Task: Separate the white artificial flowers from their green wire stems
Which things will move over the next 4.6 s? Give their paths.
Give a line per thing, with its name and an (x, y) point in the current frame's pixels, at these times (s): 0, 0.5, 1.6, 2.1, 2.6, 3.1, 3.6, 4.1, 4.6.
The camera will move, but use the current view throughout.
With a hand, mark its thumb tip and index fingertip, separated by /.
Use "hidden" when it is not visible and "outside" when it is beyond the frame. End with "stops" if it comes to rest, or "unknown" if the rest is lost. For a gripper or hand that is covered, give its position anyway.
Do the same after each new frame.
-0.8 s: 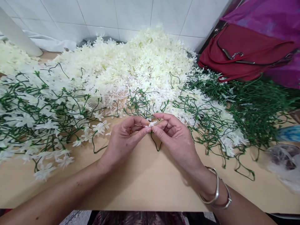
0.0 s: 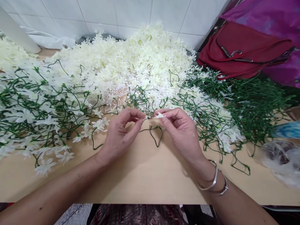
white artificial flower: (159, 116) (176, 112) (156, 127) (155, 127) (152, 130) (154, 126) (153, 131) (154, 130) (156, 143)
green wire stem: (155, 135) (157, 135) (149, 138) (147, 135) (145, 136) (148, 136) (148, 137) (147, 142) (146, 150)
left hand: (143, 120)/(146, 119) (150, 130)/(150, 127) (152, 129)/(152, 131) (151, 128)/(151, 129) (150, 130)/(150, 132) (150, 128)/(151, 127) (150, 129)/(151, 132) (150, 132)/(150, 134) (149, 131)/(149, 131)
right hand: (160, 116)/(163, 118) (174, 110)/(181, 111) (157, 126)/(158, 126) (153, 127)/(157, 127) (150, 129)/(153, 130) (157, 125)/(155, 119) (151, 128)/(155, 129) (159, 120)/(162, 119) (159, 131)/(160, 130)

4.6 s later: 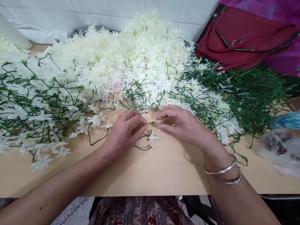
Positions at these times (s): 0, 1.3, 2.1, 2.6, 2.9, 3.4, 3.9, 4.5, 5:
white artificial flower: hidden hidden (147, 108) (152, 115) (149, 115) (151, 113) stops
left hand: (146, 125)/(146, 125) (146, 102)/(147, 100) (148, 110)/(147, 112) (149, 111)/(154, 116) (150, 112)/(152, 112) (155, 113)/(155, 111) (152, 117)/(153, 111) (152, 114)/(150, 113) (155, 113)/(150, 115)
right hand: (156, 125)/(157, 124) (165, 109)/(159, 99) (161, 110)/(164, 110) (154, 114)/(156, 115) (155, 116)/(151, 118) (158, 114)/(155, 116) (155, 114)/(153, 115) (155, 113)/(153, 116) (154, 114)/(156, 117)

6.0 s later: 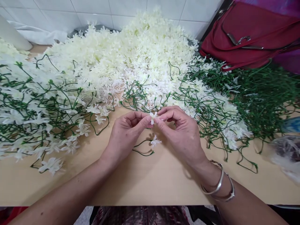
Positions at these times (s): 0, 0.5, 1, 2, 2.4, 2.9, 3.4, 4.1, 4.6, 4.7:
white artificial flower: (155, 142) (155, 142) (155, 142) (155, 142) (155, 142) (155, 142) (166, 155) (159, 138) (162, 133) (162, 132)
green wire stem: (142, 148) (142, 148) (142, 148) (142, 148) (142, 148) (142, 148) (157, 148) (149, 133) stops
white artificial flower: (154, 117) (156, 115) (155, 115) (158, 120) (160, 119) (165, 112) (164, 112) (160, 120) (157, 121) (156, 121)
left hand: (157, 116)/(153, 120) (155, 117)/(153, 120) (156, 117)/(152, 116) (156, 123)/(158, 121) (143, 113)/(145, 115) (156, 160)/(152, 151) (157, 153)/(156, 156) (155, 123)/(153, 122) stops
right hand: (156, 119)/(158, 123) (155, 119)/(157, 122) (157, 118)/(158, 122) (158, 118)/(160, 119) (161, 117)/(163, 119) (167, 111)/(168, 111) (165, 109)/(166, 110) (159, 120)/(160, 120) (154, 120)/(157, 119) (153, 120)/(156, 119)

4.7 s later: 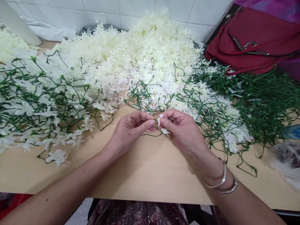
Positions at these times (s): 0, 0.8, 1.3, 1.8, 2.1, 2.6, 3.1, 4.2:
green wire stem: hidden hidden hidden hidden hidden hidden (144, 120) (144, 132)
left hand: (159, 120)/(155, 122) (157, 121)/(154, 123) (158, 120)/(155, 123) (156, 120)/(154, 122) (155, 120)/(154, 123) (157, 121)/(153, 124) (103, 85)/(50, 24) (139, 107)/(141, 108)
right hand: (157, 118)/(160, 118) (154, 120)/(158, 121) (154, 119)/(157, 120) (157, 120)/(157, 116) (156, 121)/(158, 120) (154, 122)/(158, 123) (169, 107)/(167, 108) (154, 138)/(156, 144)

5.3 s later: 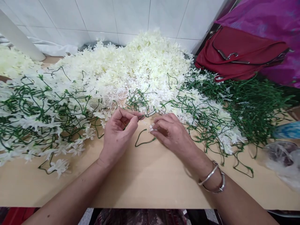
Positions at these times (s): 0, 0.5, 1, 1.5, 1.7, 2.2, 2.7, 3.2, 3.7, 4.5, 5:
white artificial flower: (151, 128) (158, 122) (149, 125) (144, 120) (149, 123) (153, 124) (153, 122) (152, 121) (153, 122) (153, 122) (157, 121)
left hand: (138, 115)/(134, 121) (149, 132)/(146, 136) (147, 122)/(147, 124) (143, 117)/(140, 120) (147, 120)/(146, 123) (153, 123)/(151, 124) (154, 122)/(151, 123) (156, 120)/(151, 123) (155, 120)/(152, 124) (155, 120)/(153, 124) (153, 121)/(153, 122)
right hand: (151, 130)/(153, 132) (159, 124)/(159, 125) (155, 126)/(150, 124) (156, 124)/(157, 127) (155, 127)/(156, 130) (155, 127)/(159, 130) (155, 127)/(160, 129) (154, 126)/(153, 123) (157, 123)/(153, 127) (156, 123)/(155, 126) (155, 124)/(159, 124)

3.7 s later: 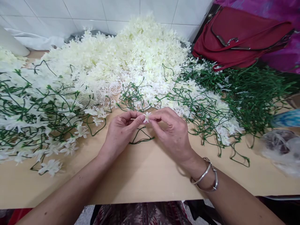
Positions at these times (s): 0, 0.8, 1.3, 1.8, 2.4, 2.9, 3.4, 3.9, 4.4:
white artificial flower: (147, 117) (147, 116) (151, 115) (159, 113) (160, 112) (153, 121) (153, 122) (155, 120) (155, 120)
green wire stem: (141, 133) (141, 133) (141, 133) (141, 133) (142, 122) (136, 123) (134, 120) (138, 118) (143, 120)
left hand: (149, 115)/(147, 119) (149, 115)/(147, 119) (147, 116)/(147, 116) (141, 123)/(142, 123) (141, 120)/(143, 122) (140, 118)/(143, 109) (140, 117)/(147, 119) (142, 120)/(148, 120) (144, 122)/(150, 118)
right hand: (152, 118)/(147, 122) (150, 118)/(149, 121) (150, 118)/(153, 119) (158, 114)/(168, 114) (157, 113)/(168, 113) (150, 122)/(161, 120) (150, 123)/(161, 121) (151, 122)/(162, 120) (152, 121)/(162, 118)

